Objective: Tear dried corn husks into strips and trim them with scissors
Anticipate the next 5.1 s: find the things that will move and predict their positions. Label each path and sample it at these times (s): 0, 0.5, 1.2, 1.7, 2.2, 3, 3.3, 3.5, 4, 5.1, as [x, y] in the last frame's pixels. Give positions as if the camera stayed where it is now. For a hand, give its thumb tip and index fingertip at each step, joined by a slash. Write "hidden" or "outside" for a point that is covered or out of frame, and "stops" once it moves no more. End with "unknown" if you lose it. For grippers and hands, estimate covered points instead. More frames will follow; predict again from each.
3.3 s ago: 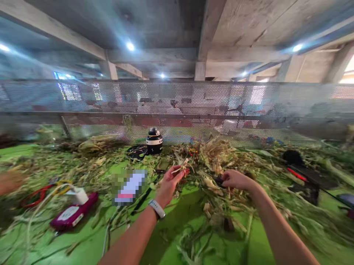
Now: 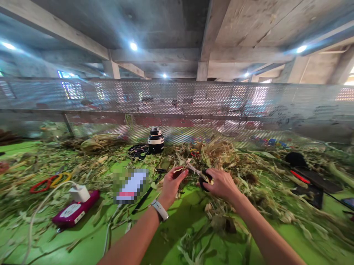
black-handled scissors: [200, 175] [204, 169] [201, 176] [198, 177] [203, 177] [201, 179] [201, 178] [201, 178] [206, 173] [208, 168]
small knotted corn husk piece: [183, 168] [183, 168] [180, 167] [181, 166] [180, 164] [184, 170] [184, 170] [184, 169] [182, 169] [195, 175]
left hand: [190, 171]/[185, 168] [188, 171]/[184, 168] [180, 167]/[178, 164] [181, 168]/[179, 164] [182, 167]/[177, 162] [191, 174]/[188, 169] [190, 174]/[187, 169] [189, 174]/[184, 164] [186, 171]/[184, 168] [195, 178]/[192, 172]
right hand: [201, 182]/[205, 178] [202, 177]/[209, 180] [202, 170]/[204, 189] [199, 169]/[199, 189] [196, 176]/[202, 185] [197, 183]/[204, 187] [196, 183]/[206, 188] [196, 182]/[208, 187] [199, 176]/[211, 182] [198, 174]/[203, 172]

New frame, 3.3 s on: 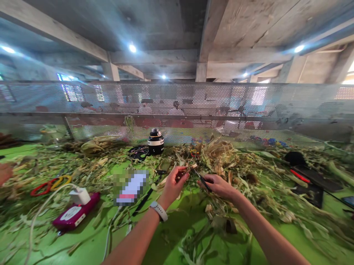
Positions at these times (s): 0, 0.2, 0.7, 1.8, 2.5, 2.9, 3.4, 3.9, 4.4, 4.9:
black-handled scissors: [201, 179] [201, 178] [206, 173] [208, 168] [206, 170] [199, 180] [199, 179] [198, 181] [199, 178] [202, 175]
small knotted corn husk piece: [184, 171] [184, 169] [182, 170] [195, 175] [190, 173] [178, 167] [180, 169] stops
left hand: [189, 175]/[187, 170] [189, 174]/[184, 164] [186, 172]/[184, 169] [195, 178]/[192, 172] [192, 176]/[189, 172] [177, 165]/[173, 163] [184, 169]/[180, 165] stops
right hand: [196, 183]/[206, 188] [196, 183]/[208, 188] [199, 176]/[211, 183] [198, 175]/[203, 172] [198, 174]/[204, 173] [193, 178]/[197, 191] [195, 177]/[197, 189] [191, 181]/[198, 189] [195, 176]/[197, 189] [195, 174]/[200, 183]

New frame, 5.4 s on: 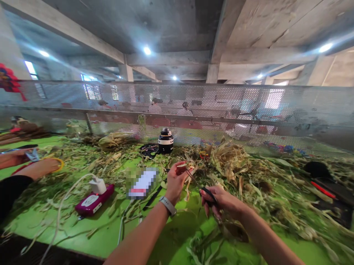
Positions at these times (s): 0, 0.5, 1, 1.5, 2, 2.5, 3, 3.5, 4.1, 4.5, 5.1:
black-handled scissors: [204, 191] [206, 183] [205, 188] [205, 187] [205, 188] [205, 190] [215, 178] [221, 183] [225, 188] [227, 189] hidden
small knotted corn husk piece: [188, 173] [190, 170] [190, 169] [193, 171] [195, 174] [195, 171] [193, 170] [196, 175] [198, 177] [197, 175] [203, 176]
left hand: [192, 169]/[186, 164] [193, 170]/[193, 164] [195, 172]/[192, 163] [197, 174]/[194, 166] [199, 176]/[197, 167] [199, 176]/[197, 168] [194, 171]/[193, 173] [195, 172]/[196, 175] [199, 174]/[200, 179] [200, 174]/[199, 178] [202, 178]/[202, 178]
right hand: [200, 191]/[203, 205] [202, 184]/[204, 196] [201, 186]/[203, 199] [201, 188]/[203, 199] [199, 189]/[203, 200] [197, 192]/[205, 200] [211, 184]/[219, 189] [221, 187]/[225, 188] [223, 191]/[231, 195] [226, 192]/[231, 195] [207, 173]/[210, 187]

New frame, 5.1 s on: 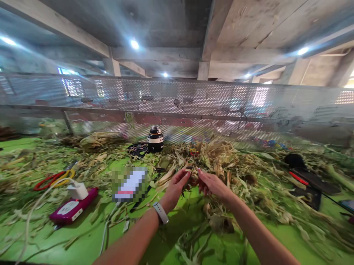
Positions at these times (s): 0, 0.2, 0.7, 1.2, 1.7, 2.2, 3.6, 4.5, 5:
small knotted corn husk piece: [192, 173] [193, 175] [193, 180] [196, 180] [195, 181] [196, 182] [199, 179] [190, 178] [189, 180]
left hand: [191, 175]/[192, 175] [189, 173]/[191, 174] [192, 175]/[189, 183] [199, 183]/[194, 182] [198, 182]/[192, 186] [195, 180]/[194, 181] [195, 183]/[197, 181] [193, 182]/[191, 181] [195, 187]/[190, 183]
right hand: [196, 169]/[199, 183] [197, 174]/[199, 182] [194, 177]/[199, 183] [195, 181]/[200, 186] [196, 178]/[201, 184] [196, 179]/[202, 185] [201, 171]/[205, 178] [194, 183]/[197, 185] [203, 176]/[204, 178]

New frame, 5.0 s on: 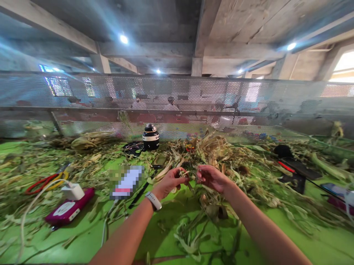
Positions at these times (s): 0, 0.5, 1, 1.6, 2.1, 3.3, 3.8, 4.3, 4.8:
black-handled scissors: hidden [209, 176] [211, 176] [209, 167] [202, 178] [205, 168] [209, 175] hidden hidden
small knotted corn husk piece: [185, 174] [179, 171] [181, 171] [177, 165] [175, 166] [176, 165] [176, 165] [183, 170] [182, 165]
left hand: [191, 179]/[187, 176] [186, 174]/[183, 171] [188, 178]/[185, 169] [183, 170]/[177, 164] [182, 167]/[174, 161] [182, 168]/[176, 163] [182, 167]/[180, 165] [189, 174]/[187, 173] [183, 167]/[180, 163]
right hand: [198, 169]/[200, 171] [211, 176]/[211, 177] [213, 181]/[216, 181] [205, 170]/[210, 172] [196, 182]/[204, 183] [198, 168]/[206, 172] [209, 177]/[212, 178] [191, 175]/[191, 176] [192, 174]/[197, 182]

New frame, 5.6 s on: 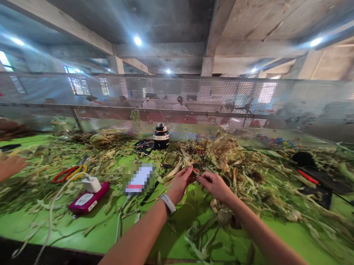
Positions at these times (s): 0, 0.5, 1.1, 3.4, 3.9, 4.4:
small knotted corn husk piece: [194, 171] [194, 167] [193, 169] hidden [200, 189] hidden
thin dried corn husk strip: hidden hidden hidden [172, 175] [191, 161] [236, 169]
left hand: [195, 168]/[197, 171] [198, 170]/[202, 169] [197, 170]/[199, 177] [204, 191]/[202, 191] [204, 189]/[205, 194] [193, 173]/[193, 174]
right hand: [197, 178]/[201, 186] [198, 174]/[199, 183] [200, 174]/[200, 187] [177, 169]/[183, 168] [195, 148]/[198, 155] [233, 152]/[236, 160]

